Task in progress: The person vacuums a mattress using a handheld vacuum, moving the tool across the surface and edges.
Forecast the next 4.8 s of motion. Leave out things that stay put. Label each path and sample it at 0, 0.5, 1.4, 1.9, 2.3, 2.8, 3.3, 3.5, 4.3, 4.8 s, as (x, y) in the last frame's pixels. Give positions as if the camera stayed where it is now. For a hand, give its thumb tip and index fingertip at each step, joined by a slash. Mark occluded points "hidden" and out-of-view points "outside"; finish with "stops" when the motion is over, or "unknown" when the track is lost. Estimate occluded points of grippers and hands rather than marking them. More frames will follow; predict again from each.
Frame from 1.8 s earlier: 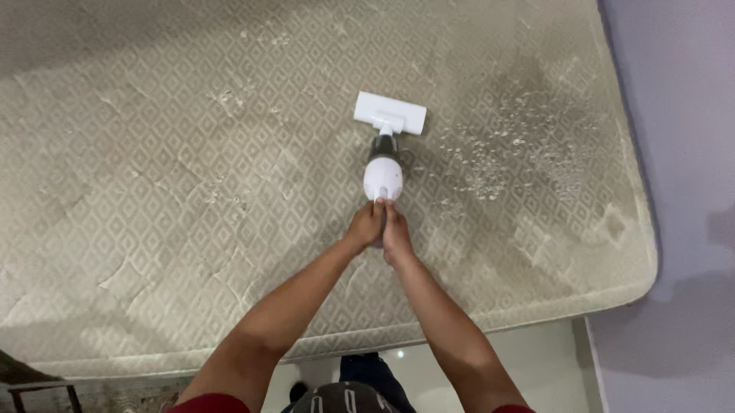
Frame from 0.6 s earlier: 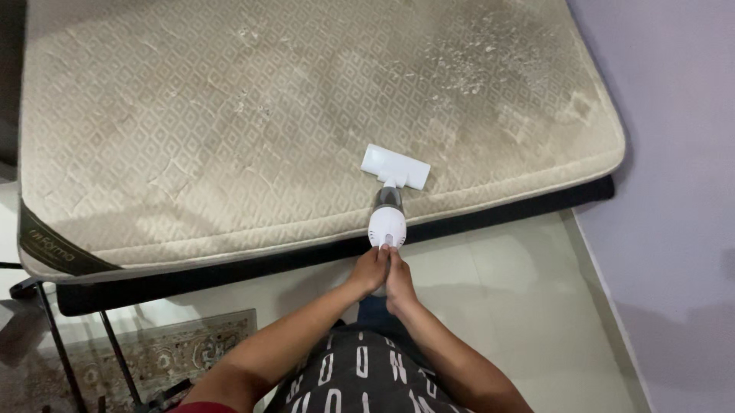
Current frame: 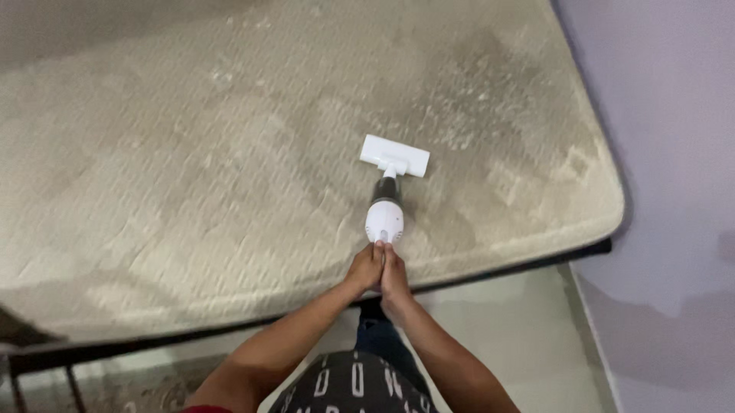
white handheld vacuum: (386, 205) (393, 145) (341, 271) (336, 228) (328, 149) (319, 190) (313, 301) (310, 316) (307, 205) (288, 126)
left hand: (379, 241)/(381, 248) (390, 178)/(390, 189) (342, 314)/(346, 319) (342, 268)/(344, 272) (332, 182)/(336, 192) (325, 227)/(330, 236) (315, 339)/(325, 347) (315, 345)/(322, 349) (314, 247)/(319, 253) (294, 162)/(299, 172)
right hand: (388, 243)/(373, 247) (401, 177)/(386, 185) (353, 316)/(339, 318) (353, 266)/(338, 270) (344, 181)/(334, 190) (335, 225)/(322, 231) (328, 336)/(314, 333) (324, 348)/(309, 350) (325, 246)/(311, 253) (304, 158)/(293, 168)

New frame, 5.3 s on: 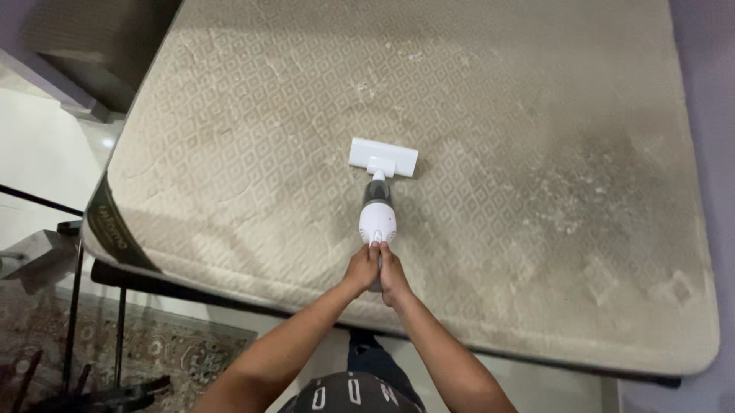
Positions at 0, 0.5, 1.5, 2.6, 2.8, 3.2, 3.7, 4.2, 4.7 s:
white handheld vacuum: (378, 208) (356, 300) (369, 215) (358, 230) (345, 281) (326, 344) (345, 270) (361, 147) (352, 182)
left hand: (375, 242)/(376, 249) (350, 343)/(355, 342) (363, 253)/(366, 258) (353, 269)/(353, 277) (338, 322)/(342, 327) (320, 389)/(326, 387) (340, 312)/(342, 317) (357, 183)/(356, 194) (348, 221)/(350, 228)
right hand: (386, 242)/(373, 247) (360, 346)/(347, 342) (374, 255)/(358, 259) (363, 272)/(349, 273) (347, 327)/(336, 321) (329, 394)/(318, 385) (348, 316)/(333, 317) (366, 181)/(352, 189) (358, 220)/(345, 224)

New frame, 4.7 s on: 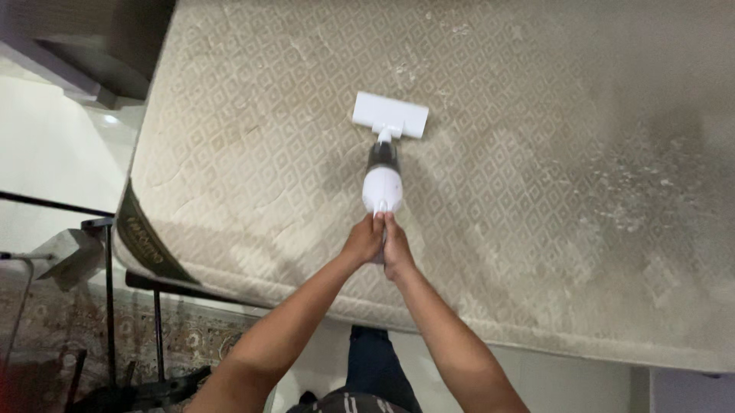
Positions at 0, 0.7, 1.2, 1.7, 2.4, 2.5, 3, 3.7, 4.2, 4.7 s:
white handheld vacuum: (382, 171) (334, 370) (344, 313) (372, 165) (361, 213) (354, 241) (317, 374) (321, 311) (358, 147) (351, 190)
left hand: (379, 214)/(379, 219) outside (338, 365)/(341, 363) (368, 207)/(367, 215) (357, 255)/(359, 259) (350, 283)/(352, 284) outside (313, 364)/(319, 358) (351, 189)/(361, 200) (352, 237)/(356, 243)
right hand: (390, 214)/(374, 216) outside (348, 369)/(333, 360) (378, 207)/(361, 210) (367, 257)/(353, 256) (359, 284)/(347, 282) outside (323, 367)/(312, 358) (359, 197)/(371, 196) (349, 214)/(360, 208)

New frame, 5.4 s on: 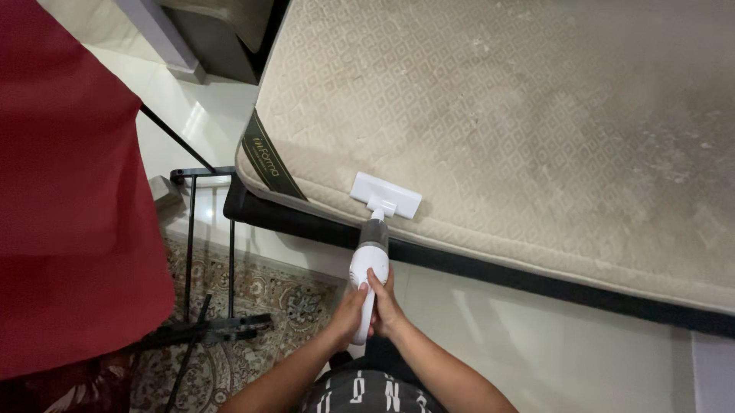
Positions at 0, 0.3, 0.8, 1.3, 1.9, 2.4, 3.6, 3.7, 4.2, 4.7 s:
white handheld vacuum: (371, 250) (376, 230) (396, 132) (411, 54) (372, 181) (342, 250) (379, 71) (376, 79) (343, 173) (320, 247)
left hand: (363, 285)/(374, 300) (364, 265)/(377, 283) (389, 161)/(397, 182) (406, 78)/(415, 101) (365, 212)/(376, 228) (331, 288)/(344, 304) (372, 94)/(379, 116) (370, 103)/(376, 124) (335, 205)/(346, 223) (310, 280)/(324, 295)
right hand: (371, 271)/(377, 261) (379, 252)/(386, 244) (406, 144)/(403, 154) (419, 66)/(410, 84) (381, 197)/(383, 198) (349, 270)/(351, 263) (388, 80)/(382, 97) (386, 88)/(381, 104) (350, 187)/(350, 190) (325, 262)/(329, 257)

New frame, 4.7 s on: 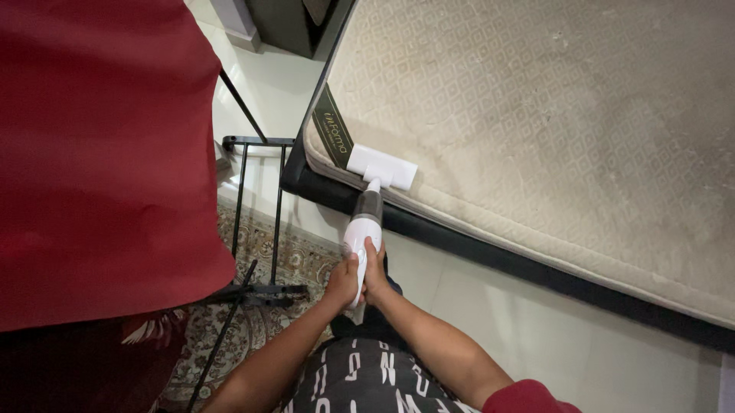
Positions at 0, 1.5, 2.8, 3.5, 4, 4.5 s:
white handheld vacuum: (364, 223) (383, 86) (403, 149) (434, 217) (493, 157) (540, 115)
left hand: (353, 254)/(363, 271) (368, 115)/(374, 130) (390, 174)/(394, 195) (416, 235)/(408, 253) (471, 165)/(463, 189) (533, 135)/(518, 154)
right hand: (370, 238)/(370, 234) (385, 99)/(394, 107) (410, 162)/(407, 169) (438, 230)/(432, 230) (487, 178)/(471, 187) (528, 148)/(512, 146)

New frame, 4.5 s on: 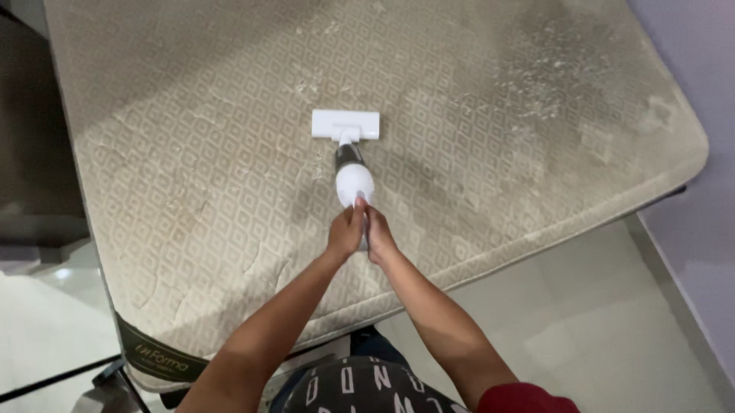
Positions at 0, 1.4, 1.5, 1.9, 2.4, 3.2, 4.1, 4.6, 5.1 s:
white handheld vacuum: (354, 170) (443, 291) (455, 285) (493, 258) (548, 229) (626, 196) (688, 174) (701, 160) (707, 147)
left hand: (358, 202)/(364, 212) (426, 325)/(415, 327) (436, 319)/(429, 318) (484, 309)/(467, 294) (538, 275)/(514, 262) (626, 243)/(595, 231) (729, 219)/(696, 219) outside/(699, 201) outside/(730, 178)
right hand: (367, 205)/(353, 209) (431, 324)/(408, 312) (437, 315)/(421, 304) (473, 285)/(455, 282) (536, 252)/(512, 248) (628, 218)/(596, 221) (709, 205)/(674, 211) (729, 186)/(697, 198) (733, 169)/(702, 180)

